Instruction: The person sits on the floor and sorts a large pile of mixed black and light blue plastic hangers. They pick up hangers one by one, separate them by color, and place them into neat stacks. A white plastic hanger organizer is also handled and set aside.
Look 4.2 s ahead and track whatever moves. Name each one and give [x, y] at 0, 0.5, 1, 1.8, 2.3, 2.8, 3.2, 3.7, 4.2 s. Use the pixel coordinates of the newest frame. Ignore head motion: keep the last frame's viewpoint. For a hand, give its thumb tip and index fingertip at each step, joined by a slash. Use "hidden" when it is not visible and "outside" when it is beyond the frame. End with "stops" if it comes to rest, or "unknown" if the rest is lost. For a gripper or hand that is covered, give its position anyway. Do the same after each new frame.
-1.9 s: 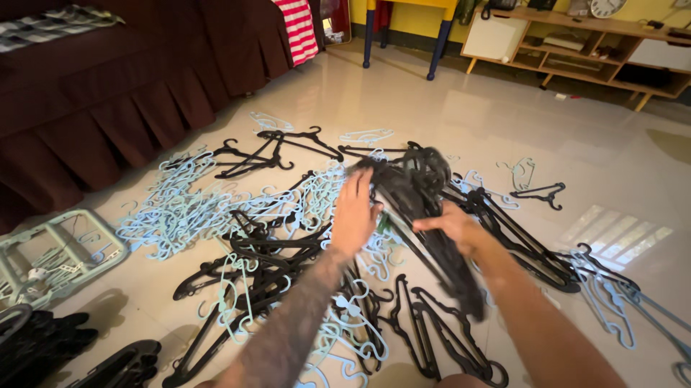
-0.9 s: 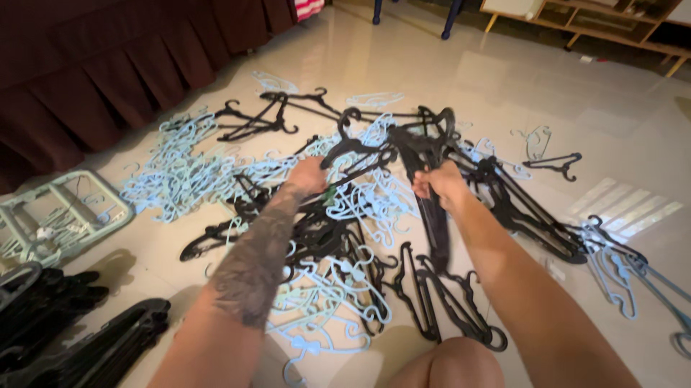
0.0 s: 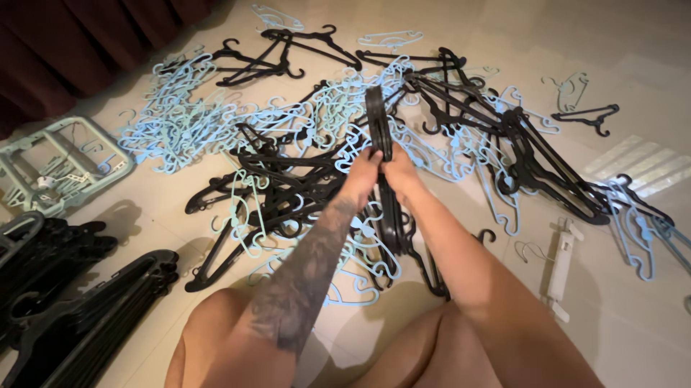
bundle of black hangers with green clip: [384, 178] [380, 165] [396, 129] [400, 152] [382, 161] [395, 136] [399, 124] [408, 131] [351, 138]
black plastic hanger: [308, 194] [309, 191] [305, 165] [350, 91] hidden hidden hidden hidden hidden
black plastic hanger: hidden hidden hidden [304, 162] [320, 160] [333, 160] [345, 155] [347, 136] hidden
left hand: [379, 151]/[383, 149] [310, 212]/[311, 196] [296, 163]/[297, 159] [368, 151]/[370, 141] [359, 166]/[359, 175] [355, 161]/[343, 146] [343, 158]/[332, 146] [342, 133]/[332, 136] [352, 127]/[350, 129]
right hand: [378, 163]/[375, 147] [364, 163]/[373, 151] [382, 132]/[392, 117] [388, 143]/[397, 136] [365, 171]/[373, 148] [374, 168]/[378, 139] [383, 156]/[389, 129] [385, 136]/[410, 124] [329, 162]/[348, 132]

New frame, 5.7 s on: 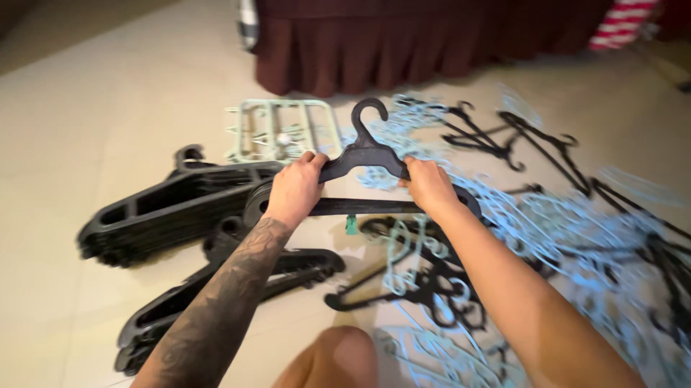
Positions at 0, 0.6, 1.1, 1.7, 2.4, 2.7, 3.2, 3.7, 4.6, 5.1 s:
bundle of black hangers with green clip: [364, 178] [178, 167] [160, 177] [171, 179] [178, 190] [178, 190] [178, 190] hidden hidden hidden
left hand: [318, 183]/[324, 165] [141, 181]/[139, 167] [127, 188]/[124, 173] [141, 189]/[144, 168] [236, 172]/[209, 138] [329, 181]/[316, 149] [547, 281]/[555, 256] outside/[663, 383] outside/[623, 379] [603, 387]/[609, 372]
right hand: [401, 182]/[407, 166] [261, 154]/[249, 139] [248, 169]/[258, 155] [251, 170]/[262, 160] [271, 167]/[275, 139] [353, 182]/[363, 156] [562, 278]/[587, 261] outside outside [595, 357]/[613, 348]

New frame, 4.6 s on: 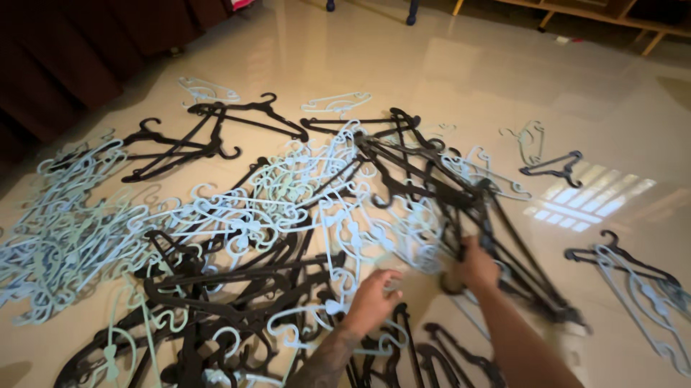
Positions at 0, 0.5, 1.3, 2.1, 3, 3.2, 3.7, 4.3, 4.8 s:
bundle of black hangers: [507, 253] [423, 271] [375, 263] [382, 254] [341, 214] [370, 193] [392, 237] [380, 270] [409, 260]
black plastic hanger: hidden hidden [237, 282] [256, 238] [312, 207] [330, 219] [343, 230] hidden hidden
left hand: [400, 294]/[399, 276] [389, 301]/[388, 281] [297, 246]/[305, 252] [286, 241]/[289, 231] [322, 208]/[333, 204] [329, 217]/[342, 212] [340, 223]/[354, 217] [351, 233]/[348, 216] [351, 243]/[365, 229]
right hand: [458, 263]/[466, 242] [376, 275]/[380, 258] [381, 266]/[381, 255] [375, 265]/[372, 256] [355, 244]/[362, 224] [365, 242]/[380, 229] [393, 247]/[391, 228] [371, 271]/[391, 223] [398, 266]/[413, 222]

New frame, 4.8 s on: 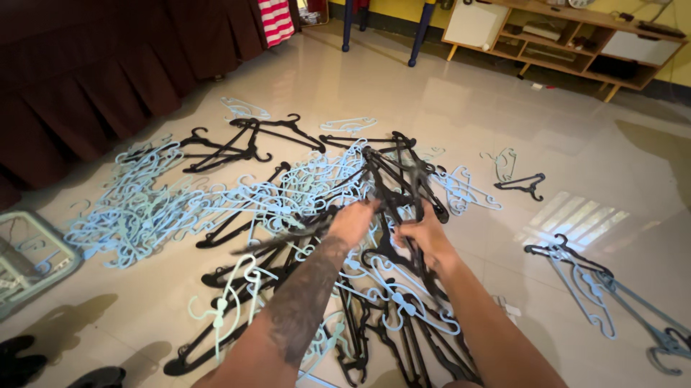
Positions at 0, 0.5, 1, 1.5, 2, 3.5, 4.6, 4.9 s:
bundle of black hangers: [405, 216] [409, 191] [426, 209] [398, 206] [393, 203] [311, 247] [281, 239] [275, 243]
black plastic hanger: [297, 235] [286, 202] [269, 191] [274, 216] [274, 216] [274, 216] [274, 216] [294, 200]
black plastic hanger: hidden hidden [396, 249] [396, 249] [396, 249] [408, 223] hidden hidden
left hand: [363, 215]/[374, 207] [377, 206]/[379, 208] [343, 223]/[350, 209] [401, 189]/[395, 187] [371, 163]/[376, 166] [315, 192]/[319, 184] [277, 193]/[285, 189] [255, 185]/[260, 186]
right hand: [397, 227]/[409, 201] [407, 236]/[410, 200] [431, 212]/[426, 205] [403, 219]/[400, 216] [410, 222]/[409, 216] [442, 225]/[435, 219] [303, 256]/[301, 237] [330, 242]/[330, 233]

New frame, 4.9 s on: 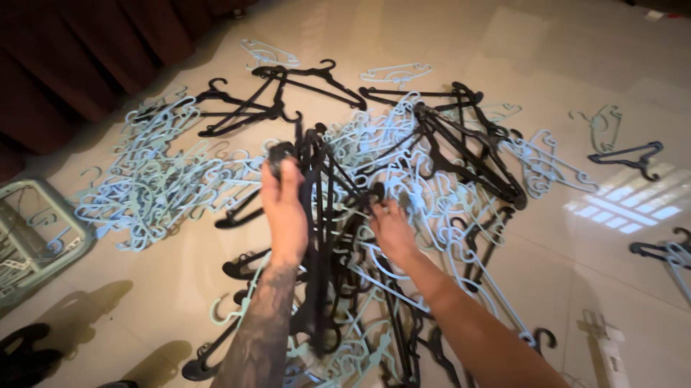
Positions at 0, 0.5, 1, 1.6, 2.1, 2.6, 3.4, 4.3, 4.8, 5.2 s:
bundle of black hangers: [313, 237] [338, 226] [337, 214] [277, 183] [351, 230] [367, 216] [369, 220] [357, 256] [367, 263] [337, 249]
black plastic hanger: [343, 189] [408, 175] [411, 200] [409, 160] [412, 213] hidden hidden hidden hidden hidden
black plastic hanger: [459, 160] [459, 160] [459, 160] [459, 160] [459, 160] [455, 154] [477, 162] [442, 155] hidden hidden
left hand: [287, 160]/[293, 160] [270, 113]/[291, 127] [224, 107]/[252, 123] [153, 71]/[200, 89] [354, 136]/[368, 143] [372, 151]/[380, 151] [371, 158]/[373, 151] [330, 161]/[335, 157] [362, 156]/[360, 150] [365, 169]/[360, 170]
right hand: [373, 221]/[374, 209] [431, 216]/[427, 193] [434, 220]/[425, 194] [469, 175]/[463, 171] [441, 175]/[437, 174] [453, 177]/[456, 158] [499, 187]/[500, 180] [468, 210]/[453, 202] [390, 240]/[397, 216] [377, 204]/[365, 148]

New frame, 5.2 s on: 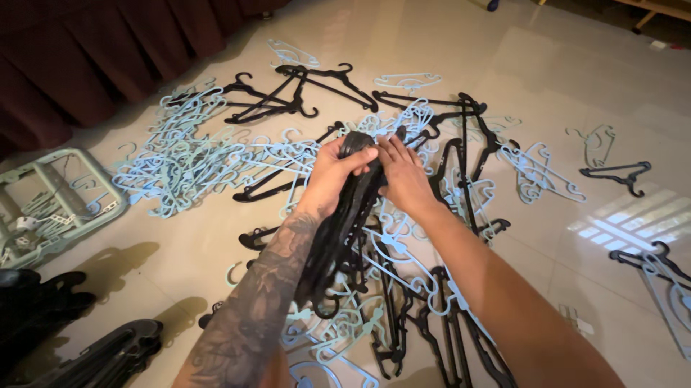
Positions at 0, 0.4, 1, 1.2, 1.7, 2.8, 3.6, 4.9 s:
bundle of black hangers: [343, 221] [329, 216] [237, 218] [167, 246] outside outside [98, 335] hidden
left hand: [372, 155]/[368, 156] [331, 152]/[327, 153] [201, 240]/[191, 213] [131, 278]/[122, 252] outside [25, 386]/outside [324, 236]/[313, 203] [501, 325]/[506, 277]
right hand: [380, 192]/[374, 142] [364, 188]/[359, 168] [282, 205]/[278, 182] [225, 225]/[211, 200] [76, 317]/[44, 302] [145, 294]/[130, 274] [344, 222]/[347, 204] [545, 350]/[603, 337]

